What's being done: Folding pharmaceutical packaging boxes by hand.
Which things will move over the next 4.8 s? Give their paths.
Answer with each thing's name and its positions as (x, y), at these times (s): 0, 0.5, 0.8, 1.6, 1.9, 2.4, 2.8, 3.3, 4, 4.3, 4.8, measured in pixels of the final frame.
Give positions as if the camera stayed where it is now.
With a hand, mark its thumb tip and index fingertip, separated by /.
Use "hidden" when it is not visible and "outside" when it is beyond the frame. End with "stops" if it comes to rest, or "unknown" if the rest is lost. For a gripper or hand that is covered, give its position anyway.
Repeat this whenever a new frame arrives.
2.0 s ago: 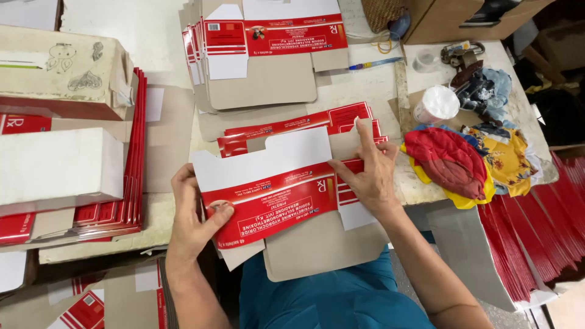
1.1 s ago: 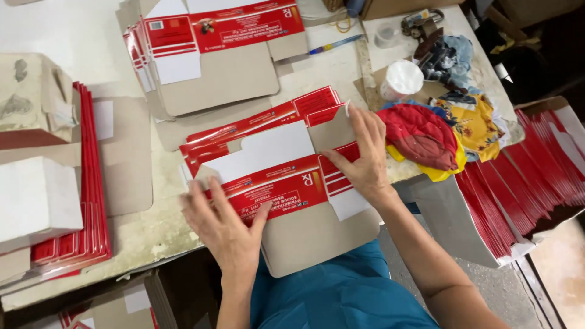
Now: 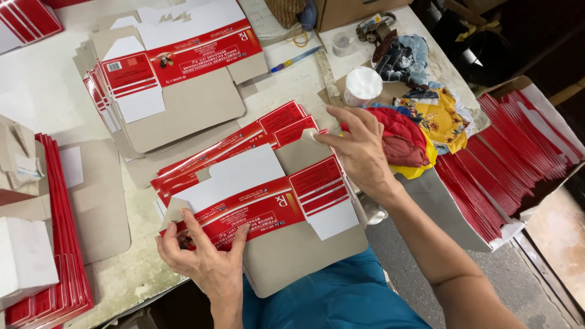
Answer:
red and white carton: (267, 212) (266, 209) (265, 207) (276, 203) (273, 204) (269, 209) (265, 223) (262, 243) (289, 234) (287, 232) (267, 217)
left hand: (249, 228)/(187, 213) (250, 227)/(191, 221) (249, 226)/(196, 225) (246, 222)/(193, 227) (247, 222)/(197, 227) (247, 228)/(200, 236) (232, 221)/(209, 207) (225, 199)/(219, 154) (293, 226)/(274, 231) (281, 228)/(267, 227) (278, 207)/(250, 171)
right hand: (338, 145)/(319, 136) (387, 103)/(369, 82) (382, 102)/(364, 85) (213, 208)/(179, 211) (258, 194)/(222, 199) (353, 147)/(328, 145) (315, 170)/(359, 122) (297, 223)/(291, 145) (250, 190)/(189, 175) (301, 182)/(263, 126) (285, 160)/(256, 128)

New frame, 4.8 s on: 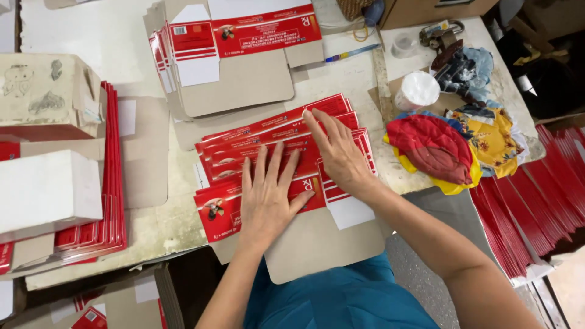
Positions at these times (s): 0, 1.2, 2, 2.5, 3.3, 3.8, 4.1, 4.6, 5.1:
red and white carton: (297, 201) (328, 246) (328, 246) hidden hidden hidden hidden hidden hidden
red and white carton: (245, 44) (290, 165) (359, 183) (282, 202) (299, 192) stops
left hand: (313, 192)/(294, 152) (290, 189)/(270, 158) (247, 176)/(240, 143) (170, 187)/(216, 173) (248, 193)/(236, 170) (288, 206)/(231, 179) (287, 205)/(233, 178) (288, 206)/(232, 178) (287, 203)/(237, 193)
right hand: (328, 149)/(309, 111) (356, 130)/(362, 80) (411, 159)/(454, 79) (345, 156)/(381, 102) (334, 163)/(365, 118) (397, 123)/(404, 92) (439, 108)/(431, 89) (395, 140)/(378, 128) (368, 145)/(351, 138)

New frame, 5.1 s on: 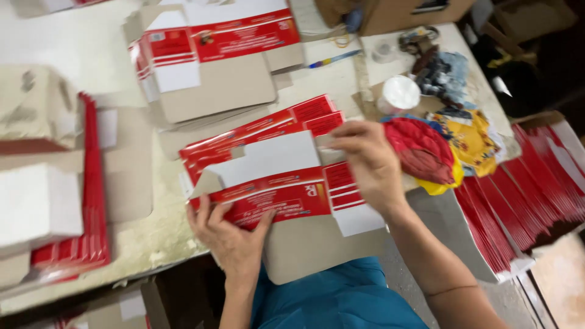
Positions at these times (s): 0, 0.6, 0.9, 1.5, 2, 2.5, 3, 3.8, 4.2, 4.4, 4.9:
red and white carton: (288, 201) (292, 201) (294, 207) (297, 226) (317, 237) (284, 214) (285, 223) hidden hidden hidden hidden
stack of folded red cartons: (263, 134) (263, 134) (263, 134) (263, 134) (263, 134) (263, 134) (280, 180) (278, 215) (259, 175) (261, 143) (273, 181)
left hand: (273, 213)/(221, 205) (273, 212)/(224, 212) (279, 202)/(272, 176) (317, 242)/(291, 235) (322, 223)/(303, 217) (245, 196)/(234, 202) (277, 221)/(237, 155) (263, 254)/(252, 191) (263, 218)/(225, 155) (258, 170)/(225, 147) (280, 199)/(248, 186)
right hand: (351, 154)/(333, 147) (283, 191)/(258, 183) (349, 171)/(400, 132) (339, 229)/(319, 164) (305, 211)/(254, 148) (316, 162)/(311, 131) (268, 143)/(273, 91) (318, 225)/(264, 158) (324, 188)/(272, 82) (267, 168)/(237, 70) (257, 158)/(244, 115)

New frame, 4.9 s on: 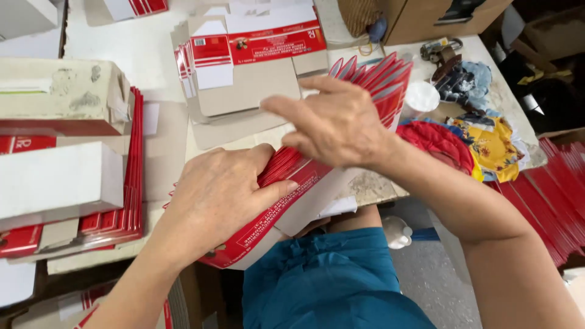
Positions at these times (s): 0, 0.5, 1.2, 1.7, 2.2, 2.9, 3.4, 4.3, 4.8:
stack of folded red cartons: (292, 164) (257, 147) (220, 149) (224, 152) (251, 151) (246, 195) (237, 174) (223, 150) (221, 159)
left hand: (298, 180)/(270, 169) (239, 196)/(208, 151) (209, 195)/(76, 146) (207, 196)/(122, 166) (228, 209)/(167, 186) (210, 270)/(163, 244) (194, 239)/(145, 207) (154, 261)/(142, 183) (137, 272)/(162, 214)
right hand: (279, 143)/(270, 104) (317, 161)/(277, 74) (320, 138)/(300, 50) (321, 166)/(296, 72) (242, 147)/(231, 3) (292, 182)/(266, 124) (351, 171)/(321, 66) (345, 153)/(341, 55) (348, 159)/(346, 68)

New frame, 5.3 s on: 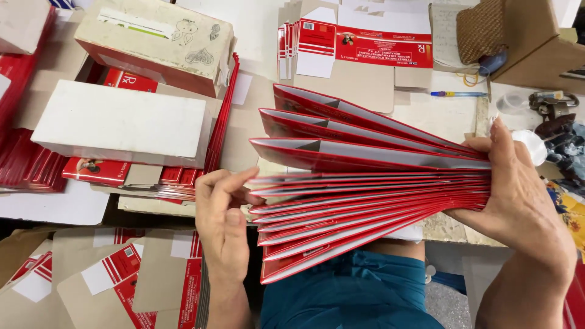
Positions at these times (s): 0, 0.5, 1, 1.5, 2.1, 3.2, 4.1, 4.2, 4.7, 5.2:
stack of folded red cartons: (366, 183) (366, 172) (370, 159) (362, 158) (373, 166) (375, 172) (370, 168) (370, 167) (367, 179) (369, 191)
red, yellow and blue cloth pad: (519, 221) (519, 221) (519, 221) (519, 221) (519, 221) (492, 206) (493, 208) (497, 205) (471, 162) (480, 168)
red and white carton: hidden (369, 122) (365, 83) stops
left hand: (232, 210)/(249, 171) (230, 187)/(248, 141) (291, 191)/(274, 142) (295, 188)/(252, 120) (411, 224)/(423, 125) (404, 219)/(453, 148) (401, 213)/(453, 142) (398, 208)/(451, 139) (406, 213)/(451, 144) (408, 221)/(450, 159)
right hand: (443, 206)/(505, 118) (434, 201)/(507, 109) (444, 212)/(491, 99) (443, 187)/(476, 95) (438, 200)/(490, 104) (474, 257)/(469, 206) (481, 256)/(475, 205) (472, 257)/(466, 208) (504, 166)/(490, 170) (502, 185)/(476, 138)

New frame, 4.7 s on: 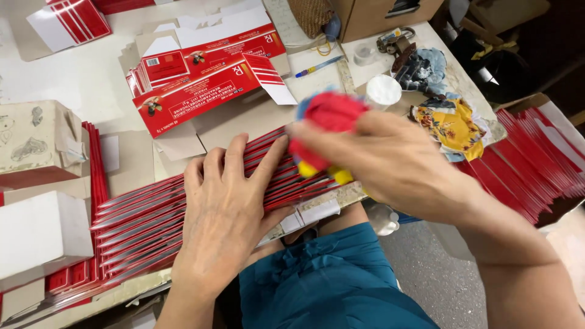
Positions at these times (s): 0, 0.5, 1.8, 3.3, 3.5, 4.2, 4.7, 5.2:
stack of folded red cartons: (229, 201) (234, 212) (233, 204) (232, 206) (239, 224) (287, 183) (348, 212) (341, 211)
red, yellow and blue cloth pad: (329, 133) (330, 137) (391, 129) (396, 146) (341, 86) (258, 131) (284, 133) (300, 141)
left hand: (286, 210)/(280, 135) (289, 217)/(285, 149) (266, 213)/(275, 164) (269, 206)/(264, 145) (272, 221)/(279, 173) (198, 203)/(125, 113) (269, 125)/(269, 110) (305, 159)/(292, 132)
right hand: (341, 130)/(343, 134) (346, 147)/(308, 117) (394, 152)/(362, 115) (386, 109)/(378, 57) (341, 75)/(334, 12) (365, 182)/(349, 114) (417, 192)/(406, 119) (415, 190)/(394, 116)

